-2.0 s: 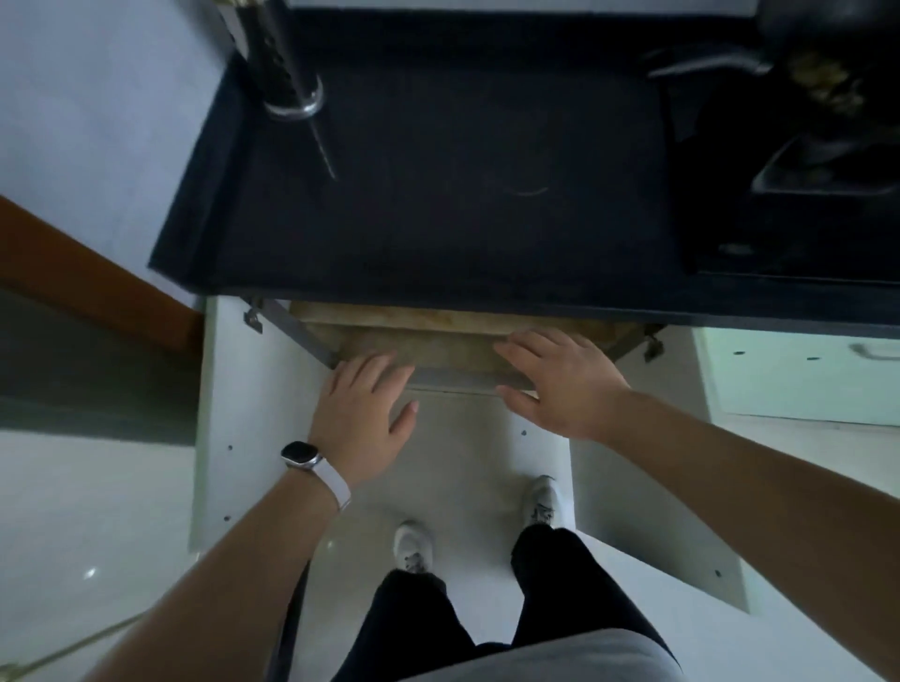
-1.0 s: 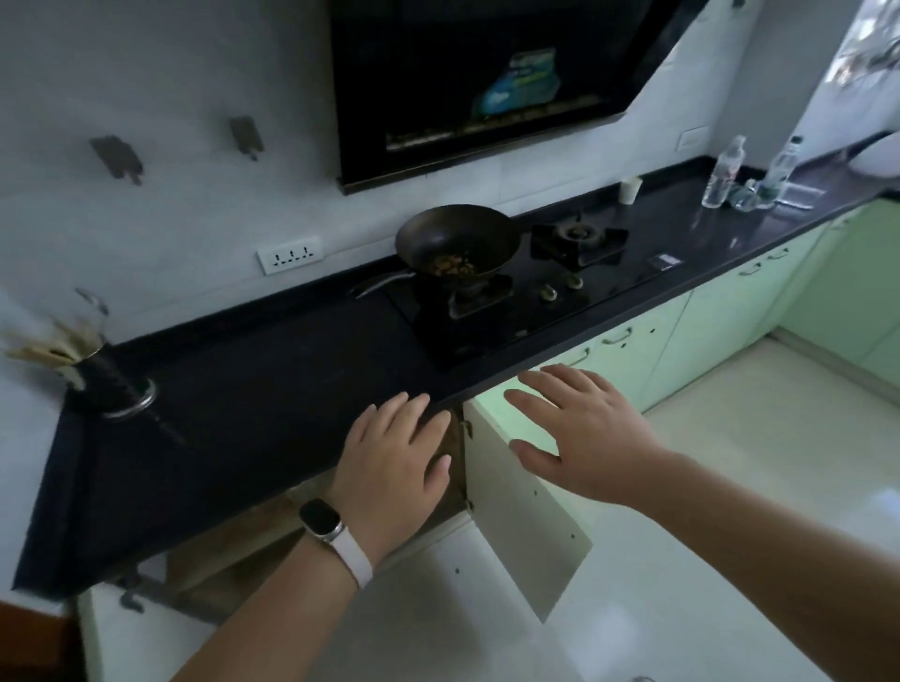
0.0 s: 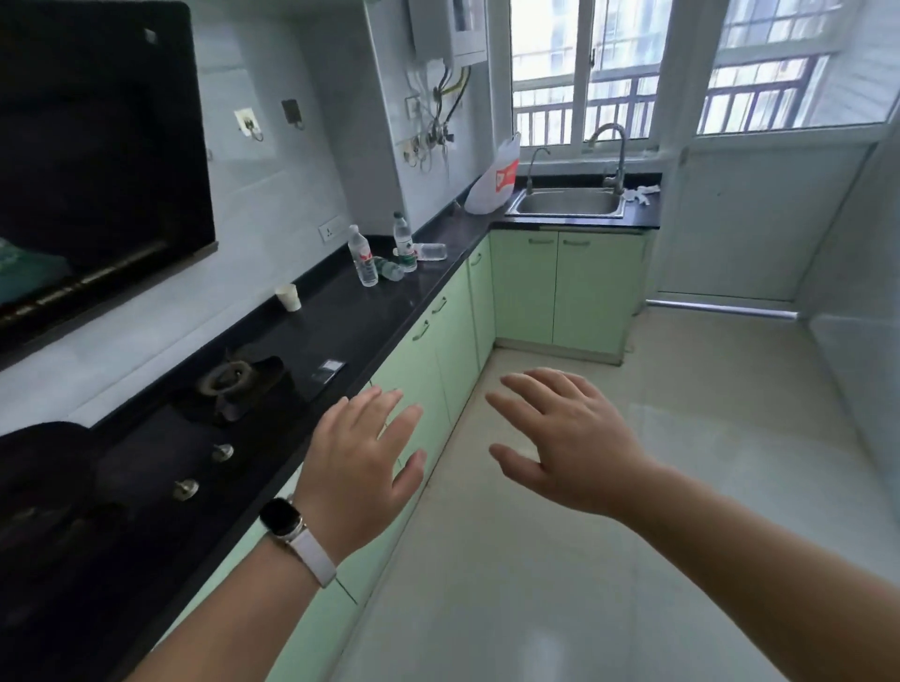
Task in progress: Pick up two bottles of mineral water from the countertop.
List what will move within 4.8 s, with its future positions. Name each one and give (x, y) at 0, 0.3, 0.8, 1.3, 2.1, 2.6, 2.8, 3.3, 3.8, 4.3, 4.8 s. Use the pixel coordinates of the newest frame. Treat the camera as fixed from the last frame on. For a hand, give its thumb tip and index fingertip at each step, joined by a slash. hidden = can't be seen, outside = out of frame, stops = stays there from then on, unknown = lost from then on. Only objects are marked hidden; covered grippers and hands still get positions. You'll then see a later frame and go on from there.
left hand: (416, 449)/(409, 412) (429, 382)/(424, 359) (421, 285)/(422, 274) (455, 255)/(453, 248) (454, 217)/(443, 215) (398, 234)/(389, 233) (384, 239)/(378, 238) (373, 252)/(363, 254) (372, 259)/(356, 256) (368, 258)/(353, 253) (358, 262)/(340, 259)
right hand: (498, 446)/(500, 400) (502, 374)/(509, 343) (462, 279)/(474, 262) (489, 246)/(496, 233) (491, 213)/(486, 208) (433, 217)/(432, 215) (413, 226)/(414, 223) (393, 245)/(397, 240) (378, 265)/(381, 254) (380, 273)/(385, 258) (375, 270)/(388, 268)

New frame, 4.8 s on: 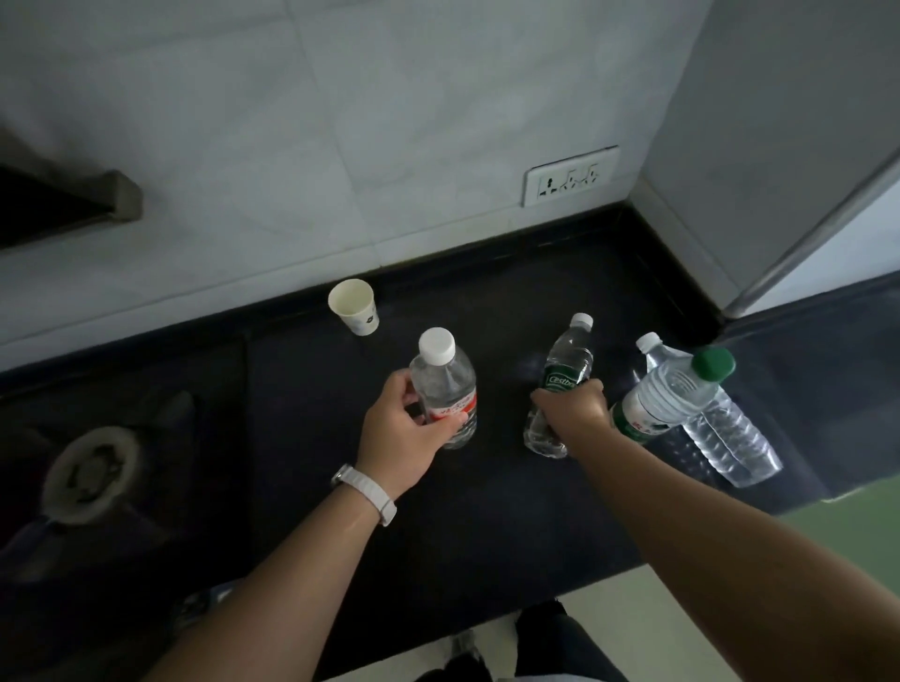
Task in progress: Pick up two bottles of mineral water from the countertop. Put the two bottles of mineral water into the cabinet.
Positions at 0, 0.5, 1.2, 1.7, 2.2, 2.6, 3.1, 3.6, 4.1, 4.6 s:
small water bottle with red-and-white label and white cap: (446, 391) (402, 424) (400, 481) outside hidden hidden hidden hidden hidden hidden
water bottle with dark green label and white cap: (561, 384) (543, 403) (570, 398) (380, 606) outside hidden hidden hidden hidden hidden
left hand: (461, 418)/(432, 374) (421, 456)/(390, 411) (435, 515)/(387, 473) outside unknown
right hand: (534, 393)/(577, 392) (510, 448)/(552, 402) (563, 507)/(607, 396) outside/(385, 618) unknown

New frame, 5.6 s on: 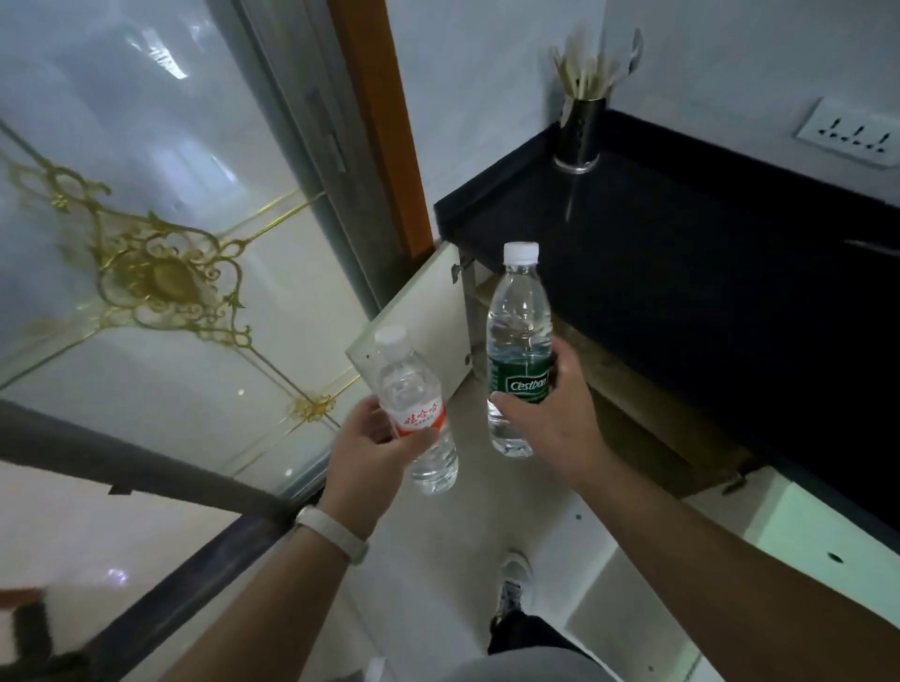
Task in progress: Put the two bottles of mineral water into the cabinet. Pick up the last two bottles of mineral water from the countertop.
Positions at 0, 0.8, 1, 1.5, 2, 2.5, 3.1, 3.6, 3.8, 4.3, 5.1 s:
small water bottle with red-and-white label and white cap: (416, 411) (455, 263) (451, 262) (456, 301) (484, 347) (487, 327) (499, 288) (502, 272) (502, 270) (503, 271) hidden
water bottle with dark green label and white cap: (519, 353) (533, 258) (519, 250) (502, 298) (518, 353) (526, 335) (532, 295) (526, 285) (527, 283) (526, 285) hidden
left hand: (434, 439)/(410, 400) (466, 280)/(460, 264) (460, 279)/(458, 266) (465, 313)/(457, 304) (492, 362)/(485, 346) (493, 339)/(489, 323) (508, 293)/(500, 278) (511, 274)/(505, 262) (511, 273)/(504, 258) (501, 303)/(500, 284) (495, 357)/(496, 344)
right hand: (493, 399)/(530, 337) (505, 291)/(546, 251) (493, 284)/(529, 246) (482, 324)/(511, 296) (506, 376)/(520, 351) (510, 355)/(533, 332) (517, 309)/(539, 292) (511, 298)/(531, 283) (510, 298)/(533, 280) (518, 314)/(534, 301) (525, 371)/(537, 363)

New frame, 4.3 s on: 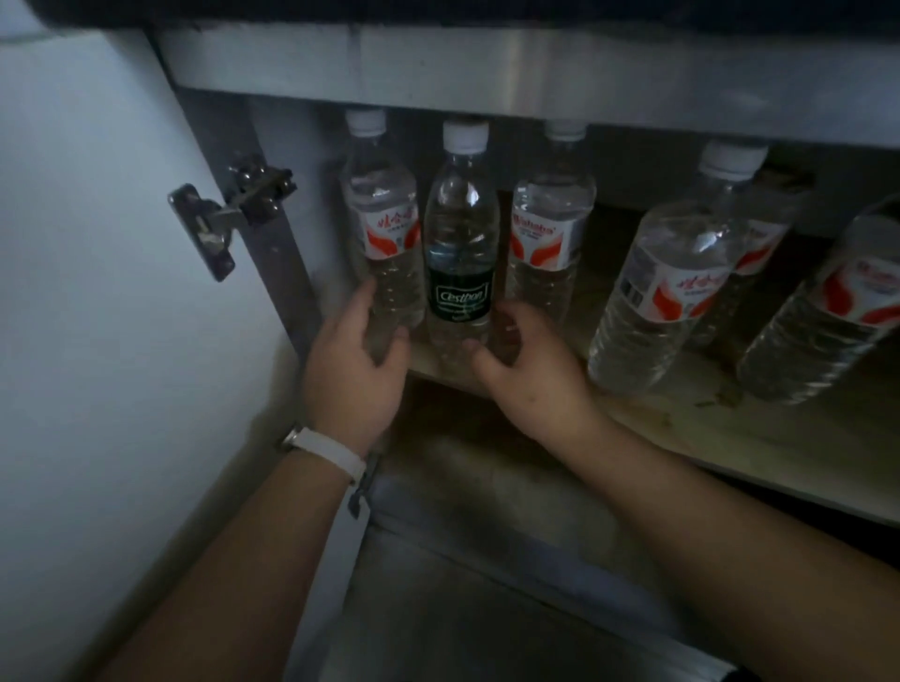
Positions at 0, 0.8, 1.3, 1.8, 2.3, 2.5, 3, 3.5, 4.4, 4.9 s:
left hand: (406, 323)/(385, 272) (506, 541)/(466, 456) unknown
right hand: (464, 340)/(491, 296) (739, 575)/(688, 482) unknown

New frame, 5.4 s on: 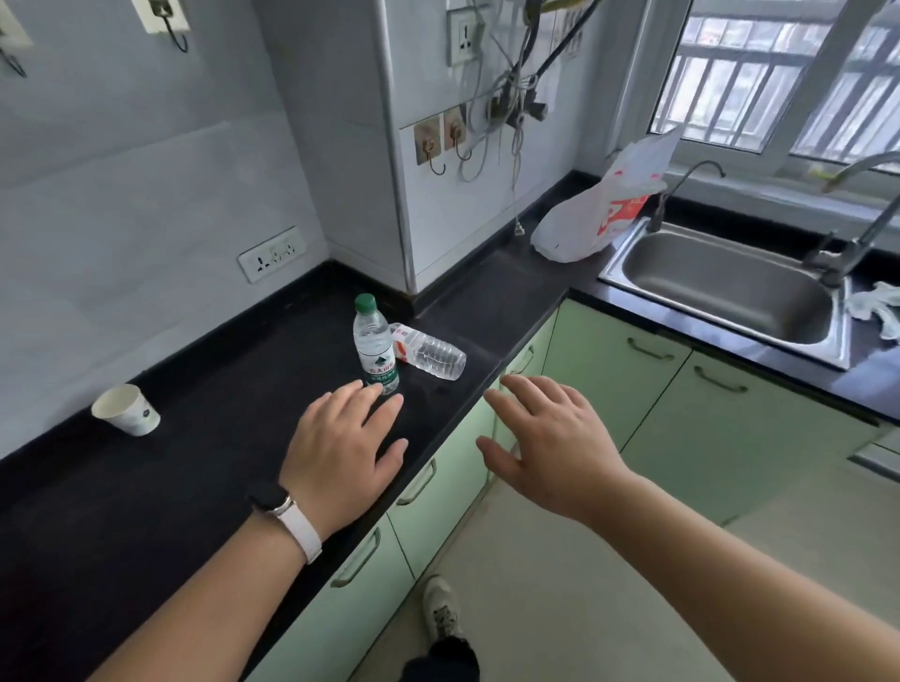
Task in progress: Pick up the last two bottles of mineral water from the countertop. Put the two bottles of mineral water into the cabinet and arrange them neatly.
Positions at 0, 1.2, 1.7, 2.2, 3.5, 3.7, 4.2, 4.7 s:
water bottle with green cap and green-and-white label: (375, 346) (374, 346) (374, 351) (373, 374) outside outside hidden hidden
larger water bottle with red-and-white label and white cap: (426, 352) (412, 343) (414, 358) (406, 353) outside outside outside hidden
left hand: (397, 438)/(387, 402) (390, 361)/(366, 339) (400, 350)/(367, 349) (401, 372)/(373, 369) outside outside unknown
right hand: (485, 441)/(496, 399) (416, 350)/(427, 329) (410, 358)/(418, 339) (409, 351)/(409, 340) outside outside unknown

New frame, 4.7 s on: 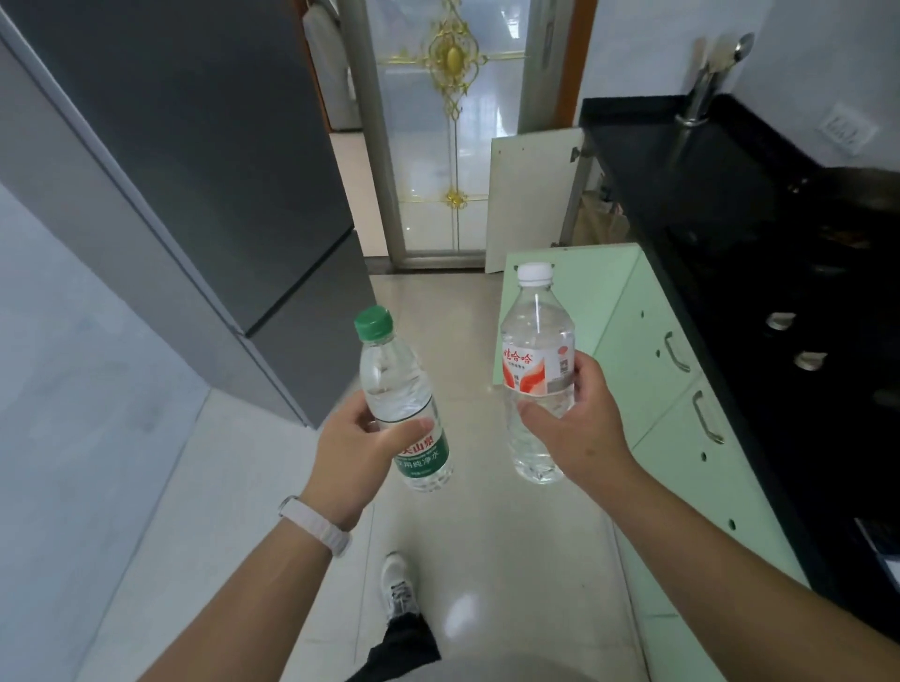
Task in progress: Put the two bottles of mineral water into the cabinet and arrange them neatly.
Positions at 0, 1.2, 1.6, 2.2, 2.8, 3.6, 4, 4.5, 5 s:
water bottle with green cap and green-and-white label: (402, 401) (351, 177) (395, 127) (432, 96) (494, 91) (554, 99) (572, 101) (572, 144) (570, 224)
larger water bottle with red-and-white label and white cap: (537, 374) (428, 169) (458, 121) (471, 96) (525, 99) (573, 93) (575, 93) (578, 140) (570, 232)
left hand: (425, 425)/(413, 392) (362, 191)/(356, 176) (404, 143)/(399, 126) (435, 108)/(437, 93) (492, 94)/(500, 98) (547, 105)/(557, 102) (560, 105)/(572, 105) (560, 144)/(572, 150) (558, 228)/(569, 227)
right hand: (512, 401)/(544, 358) (413, 181)/(434, 167) (442, 128)/(463, 120) (457, 105)/(479, 93) (511, 101)/(532, 101) (559, 95)/(579, 94) (565, 94)/(580, 93) (568, 138)/(581, 142) (562, 231)/(571, 231)

